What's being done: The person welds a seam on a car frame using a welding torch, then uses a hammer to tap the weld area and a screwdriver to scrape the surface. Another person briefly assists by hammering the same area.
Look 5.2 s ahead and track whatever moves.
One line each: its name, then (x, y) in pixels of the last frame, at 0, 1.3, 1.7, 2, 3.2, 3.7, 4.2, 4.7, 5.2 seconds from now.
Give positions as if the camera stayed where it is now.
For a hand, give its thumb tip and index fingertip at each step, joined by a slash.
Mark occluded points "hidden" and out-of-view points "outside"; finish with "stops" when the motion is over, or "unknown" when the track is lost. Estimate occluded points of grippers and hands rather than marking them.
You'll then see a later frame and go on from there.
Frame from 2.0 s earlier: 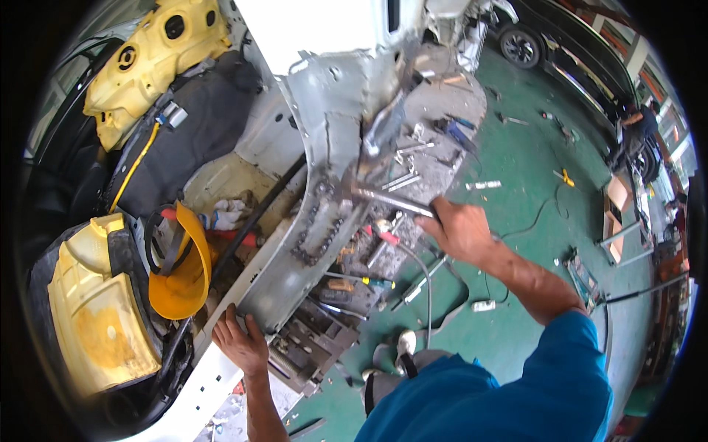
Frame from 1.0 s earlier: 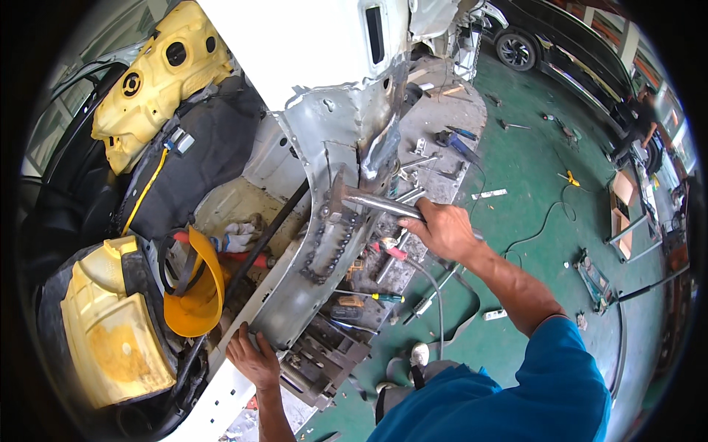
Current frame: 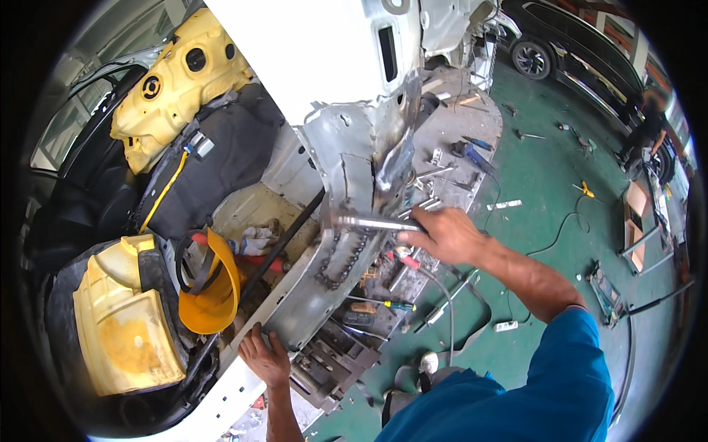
steel-handled hammer: (374, 222) (495, 373) (484, 399) (475, 417) (444, 413) (474, 385) (467, 393) (484, 397) (424, 369)
left hand: (271, 332)/(257, 322) outside unknown
right hand: (403, 235)/(422, 219) (488, 387)/(494, 392) (465, 420)/(476, 415) (470, 433)/(479, 436) (449, 429)/(455, 430) (468, 399)/(474, 401) (461, 404)/(469, 409) (476, 408)/(484, 412) (419, 394)/(429, 382)

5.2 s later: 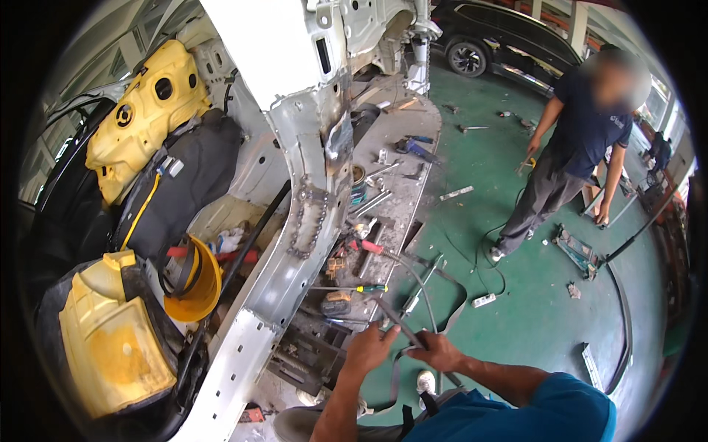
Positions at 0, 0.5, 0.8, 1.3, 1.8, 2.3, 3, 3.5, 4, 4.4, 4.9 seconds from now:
steel-handled hammer: (407, 330) (343, 336) (319, 332) (322, 335) (325, 341) (325, 340) (331, 342) (321, 345) (328, 342) stops
left hand: (395, 330)/(383, 332) (338, 310)/(344, 307) (308, 301)/(317, 301) (308, 301)/(318, 302) (308, 307)/(320, 308) (307, 306)/(319, 306) (316, 308)/(328, 309) (307, 310)/(318, 311) (318, 309)/(327, 313) stops
right hand: (409, 355)/(416, 345) (355, 374)/(359, 351) (352, 377)/(354, 359) (360, 304)/(358, 287) (339, 182)/(317, 138) (335, 183)/(319, 137) (324, 182)/(322, 139) (358, 332)/(360, 325) (374, 366)/(368, 385) (366, 366)/(360, 381) (364, 364)/(358, 379)

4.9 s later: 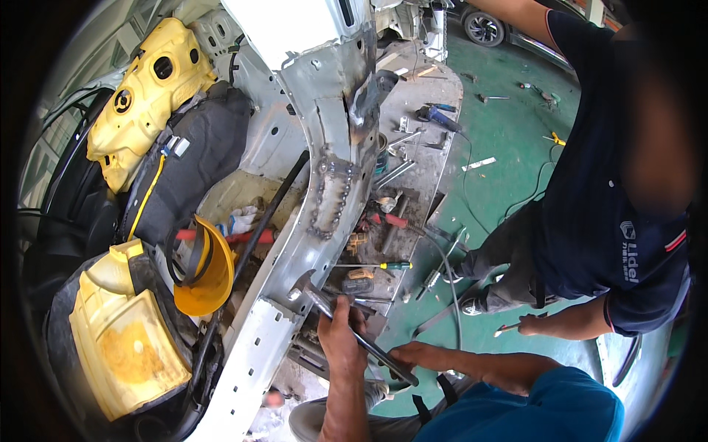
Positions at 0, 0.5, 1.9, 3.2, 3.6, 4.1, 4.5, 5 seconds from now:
steel-handled hammer: (354, 334) (351, 329) (347, 322) (352, 326) (361, 237) (352, 236) (356, 245) (410, 316)
left hand: (341, 297)/(350, 299) (339, 294)/(347, 297) (341, 292)/(346, 294) (348, 300)/(352, 300) (408, 323)/(381, 299) (402, 323)/(380, 299) (399, 320)/(379, 298) (401, 312)/(384, 292)
right hand: (391, 352)/(383, 368) (388, 348)/(384, 368) (378, 359)/(380, 368) (377, 358)/(372, 345) (374, 265)/(382, 266) (363, 265)/(373, 263) (368, 272)/(379, 272) (411, 340)/(421, 345)

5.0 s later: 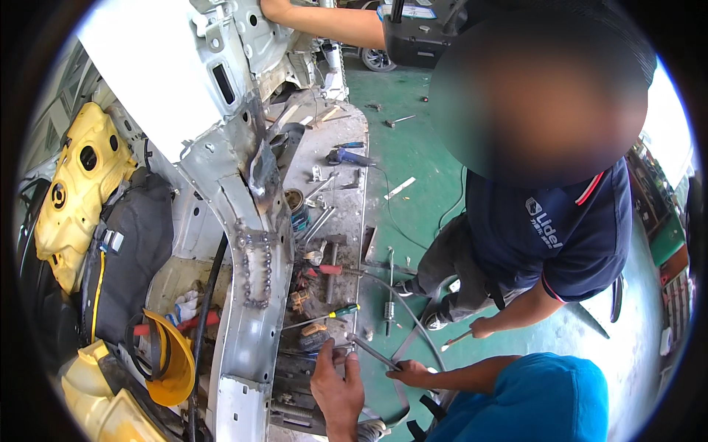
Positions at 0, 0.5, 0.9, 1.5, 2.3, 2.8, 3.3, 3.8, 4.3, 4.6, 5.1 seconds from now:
steel-handled hammer: (374, 352) (393, 372) (348, 325) (410, 352) (414, 366) (300, 255) (278, 215) (282, 224) (279, 239) (282, 238) (281, 246)
left hand: (353, 356)/(331, 342) (363, 355)/(341, 340) (375, 362)/(354, 346) (384, 370)/(365, 356) (222, 381)/(208, 378) (224, 381)/(212, 379) (226, 382)/(215, 380) (225, 382)/(216, 381) stops
right hand: (383, 374)/(396, 375) (406, 390)/(418, 391) (364, 350)/(376, 349) (423, 365)/(434, 359) (427, 376)/(436, 371) (328, 275)/(341, 268) (301, 231)/(324, 227) (306, 240)/(326, 238) (306, 255)/(326, 248) (309, 255)/(328, 249) (307, 262)/(325, 251)

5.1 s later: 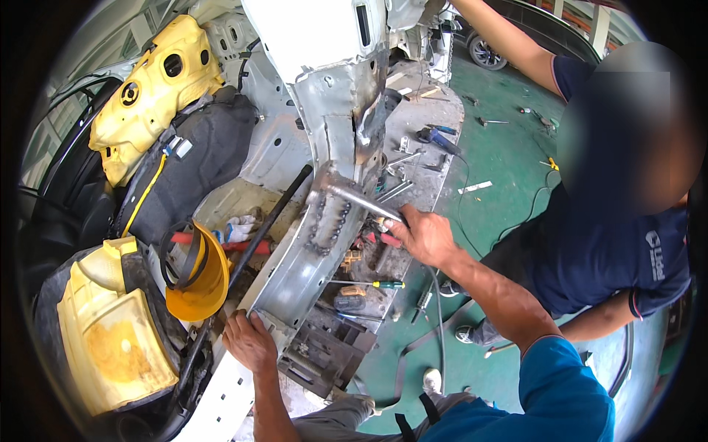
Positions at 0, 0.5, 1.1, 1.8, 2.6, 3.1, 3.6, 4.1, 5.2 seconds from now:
steel-handled hammer: (364, 201) (373, 169) (373, 161) (350, 237) (398, 314) (444, 373) (409, 330) (362, 273) (364, 255)
long screwdriver with green and yellow handle: (368, 283) (368, 283) (368, 283) (368, 283) (368, 283) (368, 283) (368, 283) (368, 283) (430, 284)
left hand: (253, 315)/(245, 314) (255, 316)/(246, 313) (257, 319)/(246, 315) (256, 317)/(247, 316) (253, 316)/(244, 317) (247, 317)/(240, 317) (249, 317)/(238, 317) (248, 321)/(233, 320) (282, 310)/(261, 299)
right hand: (386, 224)/(404, 220) (396, 188)/(413, 182) (396, 179)/(416, 170) (382, 247)/(392, 241) (414, 336)/(427, 333) (439, 391)/(452, 398) (422, 360)/(431, 360) (377, 284)/(377, 279) (464, 335)/(466, 310)

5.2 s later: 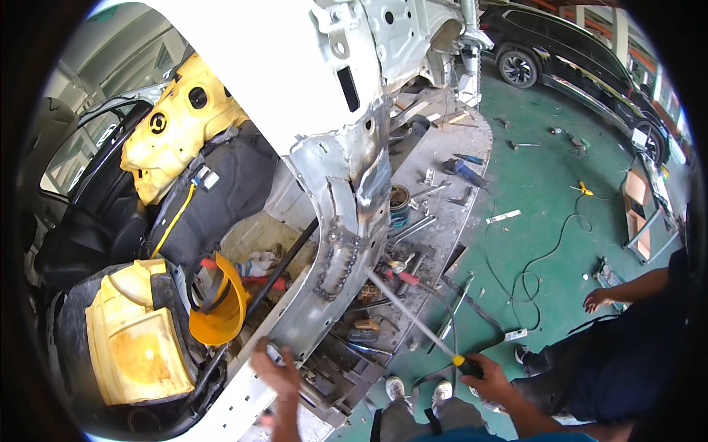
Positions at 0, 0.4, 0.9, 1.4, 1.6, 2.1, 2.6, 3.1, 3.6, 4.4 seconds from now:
long screwdriver with green and yellow handle: (429, 333) (424, 290) (403, 290) (435, 253) (444, 236) (428, 252) (435, 233) (441, 227) (423, 251) (427, 228)
left hand: (289, 345)/(271, 333) (417, 260)/(426, 260) (399, 253)/(407, 266) (422, 227)/(431, 238) (434, 218)/(441, 227) (416, 223)/(426, 230) (422, 211)/(430, 217) (428, 211)/(437, 217) (413, 219)/(423, 226) (414, 207)/(425, 216)
right hand: (460, 380)/(467, 357) (463, 363)/(472, 322) (432, 377)/(447, 333) (516, 331)/(501, 282) (526, 301)/(510, 253) (500, 338)/(493, 279) (524, 291)/(502, 252) (522, 277)/(499, 243) (511, 320)/(491, 271) (524, 292)/(508, 248)

